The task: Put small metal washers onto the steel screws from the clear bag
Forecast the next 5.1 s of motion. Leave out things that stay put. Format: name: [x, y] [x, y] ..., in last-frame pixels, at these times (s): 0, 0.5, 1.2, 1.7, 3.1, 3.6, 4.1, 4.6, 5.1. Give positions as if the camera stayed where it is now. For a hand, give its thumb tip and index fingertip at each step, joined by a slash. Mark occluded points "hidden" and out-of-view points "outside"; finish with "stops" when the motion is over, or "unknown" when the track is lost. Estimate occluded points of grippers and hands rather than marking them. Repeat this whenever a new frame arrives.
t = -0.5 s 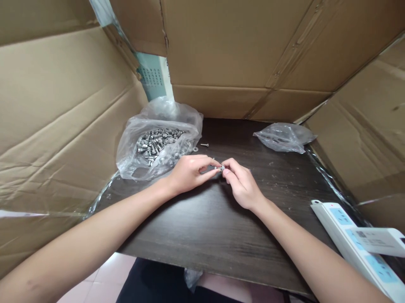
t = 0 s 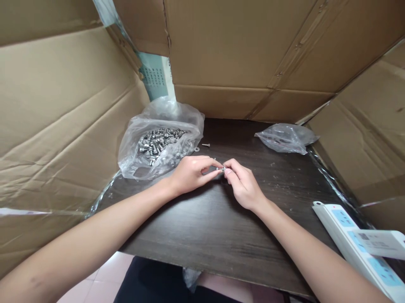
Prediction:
steel screw with washer: [221, 169] [221, 169] [221, 169] [222, 170] [228, 176] [220, 169] stops
left hand: [221, 171]/[221, 168] [221, 171]/[221, 168] [221, 171]/[221, 168] [222, 172]/[221, 169] [226, 178]/[225, 176] [221, 170]/[220, 168] [223, 175]/[221, 171] stops
right hand: [225, 168]/[224, 175] [226, 167]/[225, 178] [226, 167]/[226, 179] [226, 167]/[227, 179] [232, 163]/[233, 186] [226, 167]/[224, 175] [227, 163]/[231, 183] [225, 170]/[226, 176] [226, 165]/[228, 181]

